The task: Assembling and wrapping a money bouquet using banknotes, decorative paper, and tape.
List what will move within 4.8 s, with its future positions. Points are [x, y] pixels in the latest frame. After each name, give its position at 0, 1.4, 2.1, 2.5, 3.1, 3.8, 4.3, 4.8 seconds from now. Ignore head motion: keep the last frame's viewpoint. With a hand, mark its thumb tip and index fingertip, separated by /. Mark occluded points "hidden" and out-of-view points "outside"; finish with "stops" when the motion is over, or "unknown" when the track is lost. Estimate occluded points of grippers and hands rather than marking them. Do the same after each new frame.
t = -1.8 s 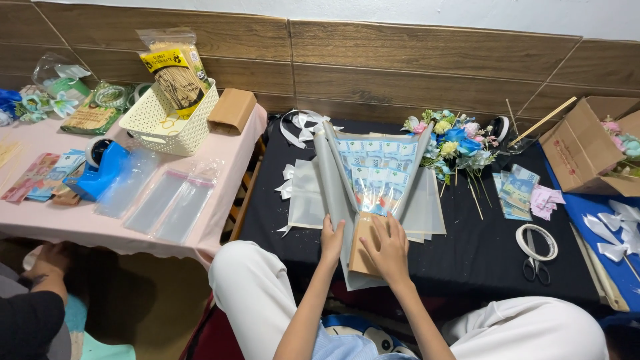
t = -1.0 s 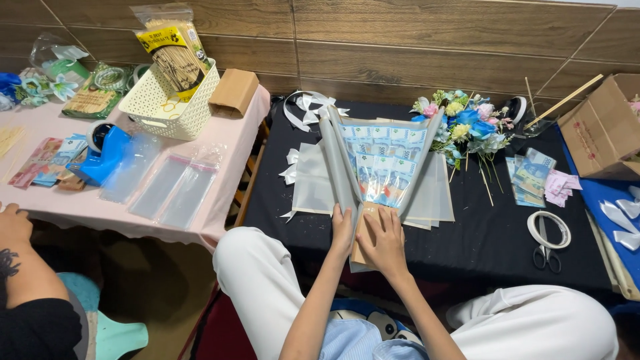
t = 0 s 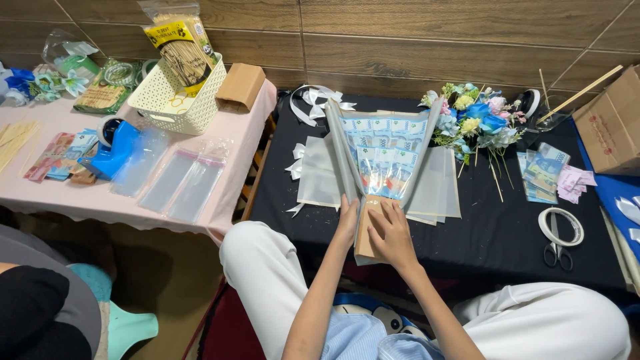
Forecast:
left hand: [355, 198]/[343, 193] [347, 210]/[345, 204] [358, 209]/[357, 201] [359, 204]/[359, 198] [360, 203]/[360, 198] [365, 204]/[365, 202] [361, 202]/[362, 199] [345, 200]/[336, 186]

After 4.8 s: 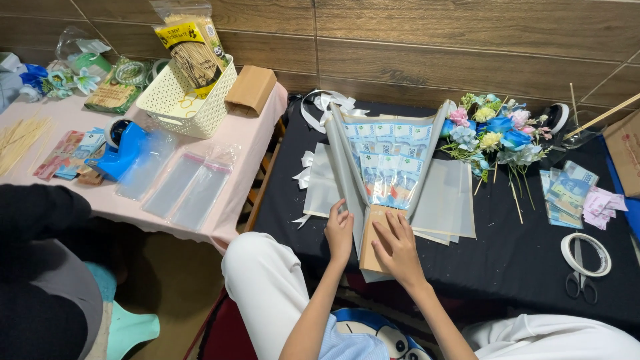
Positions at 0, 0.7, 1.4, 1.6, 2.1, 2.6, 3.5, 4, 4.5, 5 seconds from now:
left hand: [352, 214]/[344, 198] [353, 215]/[345, 201] [359, 214]/[357, 206] [359, 215]/[354, 206] [360, 214]/[356, 199] [361, 216]/[358, 199] [367, 218]/[367, 203] [373, 224]/[375, 208] [370, 229]/[370, 215] [370, 229]/[368, 214]

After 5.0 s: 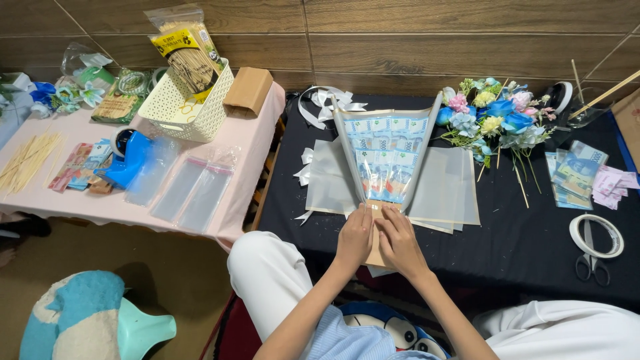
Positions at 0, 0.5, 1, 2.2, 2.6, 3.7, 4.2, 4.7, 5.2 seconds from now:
left hand: [372, 222]/[369, 207] [373, 221]/[369, 207] [372, 224]/[369, 207] [360, 214]/[351, 198] [361, 218]/[349, 195] [365, 209]/[359, 199] stops
right hand: [381, 232]/[377, 221] [423, 230]/[416, 216] [391, 245]/[409, 219] [398, 235]/[399, 209] [369, 247]/[370, 219] stops

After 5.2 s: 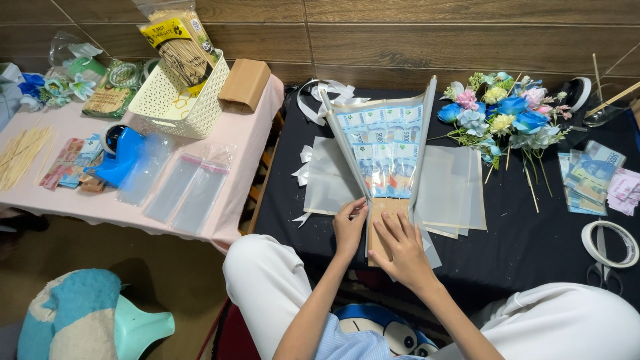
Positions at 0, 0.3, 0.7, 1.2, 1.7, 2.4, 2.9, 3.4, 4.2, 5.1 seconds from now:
left hand: [367, 209]/[365, 199] [369, 212]/[363, 199] [376, 214]/[373, 202] [380, 218]/[375, 209] [384, 222]/[373, 210] [377, 219]/[358, 200] [378, 218]/[367, 204] stops
right hand: [370, 252]/[374, 222] [369, 252]/[374, 221] [369, 251]/[379, 224] [378, 247]/[380, 229] [383, 247]/[390, 231] [384, 249]/[391, 233] [383, 247]/[390, 232] [383, 246]/[390, 231] [544, 185]/[540, 181] [588, 116]/[588, 124]

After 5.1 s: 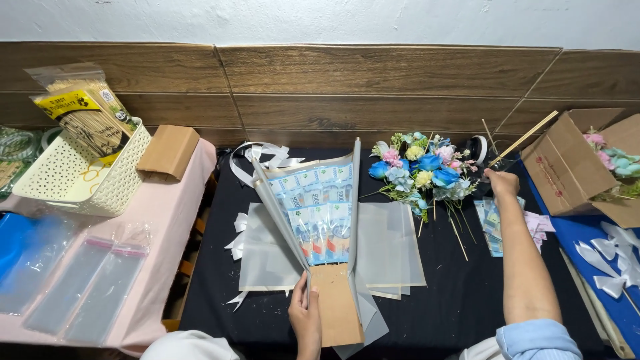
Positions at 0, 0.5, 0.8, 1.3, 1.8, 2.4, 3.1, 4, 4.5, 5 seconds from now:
left hand: [315, 293]/[306, 277] [313, 291]/[305, 276] [313, 292]/[305, 276] [314, 293]/[306, 277] [314, 293]/[306, 276] [313, 292]/[305, 275] [312, 293]/[304, 277] [314, 288]/[305, 270] [312, 284]/[284, 271] [311, 286]/[284, 272]
right hand: [486, 171]/[487, 177] [485, 174]/[488, 180] [483, 181]/[486, 187] [484, 183]/[480, 188] [484, 185]/[480, 188] [482, 186]/[479, 193] [481, 192]/[484, 195] [329, 272]/[311, 256] [309, 271]/[284, 240] [303, 264]/[280, 233]

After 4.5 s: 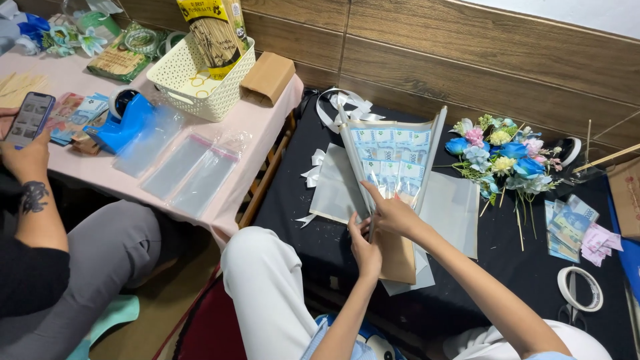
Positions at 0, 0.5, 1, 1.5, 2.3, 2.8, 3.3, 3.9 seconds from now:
left hand: [378, 231]/[355, 213] [376, 233]/[355, 214] [378, 230]/[357, 213] [376, 228]/[353, 209] [378, 232]/[362, 212] [379, 235]/[374, 219] [380, 240]/[373, 222] [381, 240]/[369, 222]
right hand: [380, 218]/[364, 185] [372, 212]/[358, 179] [372, 210]/[354, 180] [371, 211]/[356, 181] [379, 214]/[367, 181] [388, 218]/[369, 188] [391, 222]/[374, 185] [387, 224]/[383, 186]

